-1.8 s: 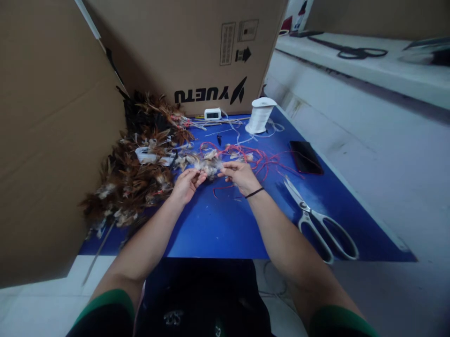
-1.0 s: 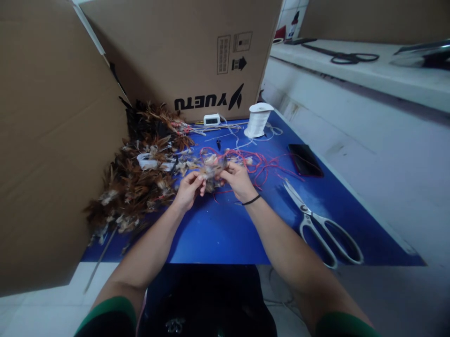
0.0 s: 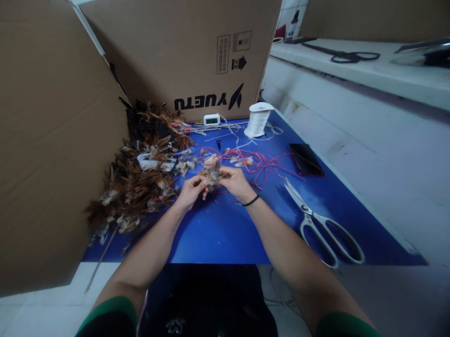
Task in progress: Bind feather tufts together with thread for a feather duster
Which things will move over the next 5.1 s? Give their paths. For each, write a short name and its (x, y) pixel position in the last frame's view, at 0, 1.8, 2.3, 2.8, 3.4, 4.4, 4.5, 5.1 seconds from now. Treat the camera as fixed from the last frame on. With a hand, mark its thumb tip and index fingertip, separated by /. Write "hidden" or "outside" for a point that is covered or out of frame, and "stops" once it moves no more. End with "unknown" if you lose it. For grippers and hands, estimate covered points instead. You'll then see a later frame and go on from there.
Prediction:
brown and grey feather tuft: (214, 174) (204, 169) (203, 170) (201, 168) (202, 169) (208, 175) stops
left hand: (210, 181)/(208, 185) (201, 175)/(198, 177) (202, 176)/(199, 177) (200, 175)/(196, 177) (201, 176)/(198, 178) (203, 176)/(202, 179) stops

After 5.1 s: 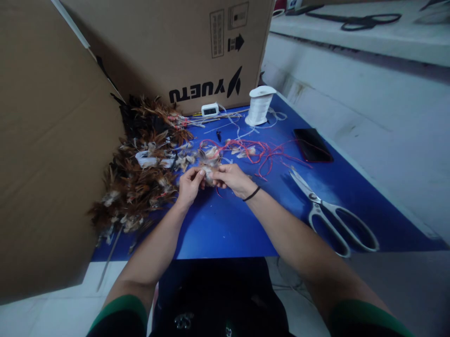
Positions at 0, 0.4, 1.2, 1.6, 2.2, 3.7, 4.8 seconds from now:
brown and grey feather tuft: (209, 169) (210, 169) (206, 167) (203, 164) (189, 160) (199, 166) (198, 166)
left hand: (205, 172)/(205, 175) (206, 173)/(207, 175) (203, 171)/(202, 173) (202, 172)/(199, 173) (194, 167)/(188, 173) (200, 172)/(197, 171) (199, 169)/(199, 170)
right hand: (210, 176)/(214, 179) (207, 175)/(213, 178) (212, 170)/(217, 175) (218, 161)/(222, 165) (219, 176)/(215, 175) (217, 170)/(217, 170) (222, 160)/(226, 159)

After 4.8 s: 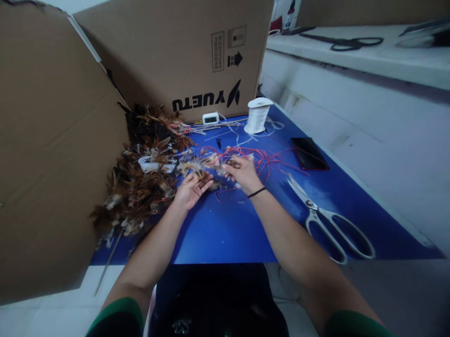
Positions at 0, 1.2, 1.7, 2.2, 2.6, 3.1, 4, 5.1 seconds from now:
brown and grey feather tuft: (198, 171) (211, 178) (212, 180) (214, 180) (217, 179) (198, 168) (199, 168) (210, 172)
left hand: (200, 175)/(200, 175) (209, 188)/(208, 188) (210, 191)/(210, 192) (209, 187)/(210, 189) (211, 187)/(210, 188) (198, 176)/(196, 179) (199, 174)/(195, 177) (206, 177)/(204, 179)
right hand: (222, 166)/(226, 165) (215, 181)/(217, 175) (215, 184)/(216, 179) (218, 174)/(218, 169) (230, 159)/(222, 170) (241, 171)/(235, 171) (225, 162)/(226, 165) (209, 177)/(215, 178)

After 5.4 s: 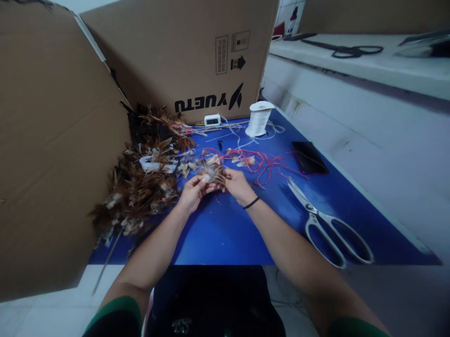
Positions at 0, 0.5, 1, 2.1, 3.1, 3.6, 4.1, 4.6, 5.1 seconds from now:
brown and grey feather tuft: (212, 174) (210, 173) (211, 178) (206, 172) (194, 167) (194, 167) (195, 167) (208, 160) (211, 169)
short pink string: (218, 198) (218, 198) (218, 198) (218, 198) (218, 198) (261, 192) (280, 183) (270, 162) (238, 166)
small pale feather: (240, 187) (240, 187) hidden hidden (242, 186) (253, 177) (265, 192) stops
left hand: (208, 179)/(206, 181) (207, 177)/(204, 181) (211, 179)/(208, 183) (206, 178)/(203, 181) (199, 174)/(195, 178) (200, 175)/(195, 178) (201, 175)/(196, 179) (215, 170)/(209, 173) (214, 177)/(210, 176)
right hand: (213, 175)/(218, 178) (227, 166)/(230, 164) (217, 179)/(213, 178) (220, 173)/(219, 172) (250, 186)/(249, 186) (258, 178)/(260, 182) (276, 170)/(274, 167) (270, 152)/(264, 154) (247, 166)/(240, 170)

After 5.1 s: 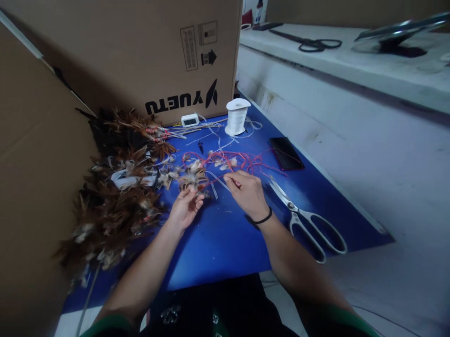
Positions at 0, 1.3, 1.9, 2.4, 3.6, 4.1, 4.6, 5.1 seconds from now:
brown and grey feather tuft: (193, 181) (201, 187) (218, 207) (214, 193) (211, 192) (214, 200) (203, 185) (200, 185)
short pink string: (219, 179) (209, 196) (198, 214) (195, 216) (195, 211) (195, 210) (182, 202) (183, 198)
left hand: (197, 190)/(193, 189) (197, 189)/(198, 191) (213, 208)/(217, 213) (203, 198)/(205, 199) (199, 197)/(203, 198) (204, 205)/(209, 204) (191, 192)/(194, 192) (193, 198)/(196, 191)
right hand: (229, 177)/(223, 180) (216, 196)/(212, 198) (210, 191)/(212, 196) (210, 204)/(217, 207) (207, 200)/(212, 207) (209, 195)/(210, 199) (196, 193)/(203, 192) (194, 190)/(197, 195)

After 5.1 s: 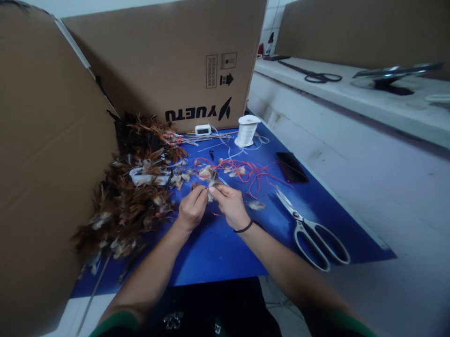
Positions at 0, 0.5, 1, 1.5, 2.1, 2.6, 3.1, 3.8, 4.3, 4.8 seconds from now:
brown and grey feather tuft: (215, 185) (217, 184) (218, 184) (216, 187) (218, 192) (217, 192) (221, 201) (226, 208) (225, 207) (220, 202)
short pink string: (208, 190) (211, 193) (212, 195) (211, 197) (212, 200) (213, 199) (219, 195) (220, 200) (216, 197) (213, 197)
left hand: (207, 196)/(210, 190) (210, 199)/(214, 193) (210, 192)/(211, 189) (209, 191)/(207, 190) (209, 190)/(207, 191) (210, 191)/(208, 192) (216, 196)/(211, 195) (225, 205)/(220, 205) (221, 200)/(217, 201) (219, 198)/(214, 199)
right hand: (210, 188)/(211, 194) (214, 188)/(215, 196) (216, 188)/(219, 195) (212, 193)/(216, 200) (212, 199)/(216, 200) (214, 195)/(217, 202) (225, 192)/(228, 196) (228, 188)/(224, 189) (222, 198)/(220, 199) (222, 202)/(220, 203)

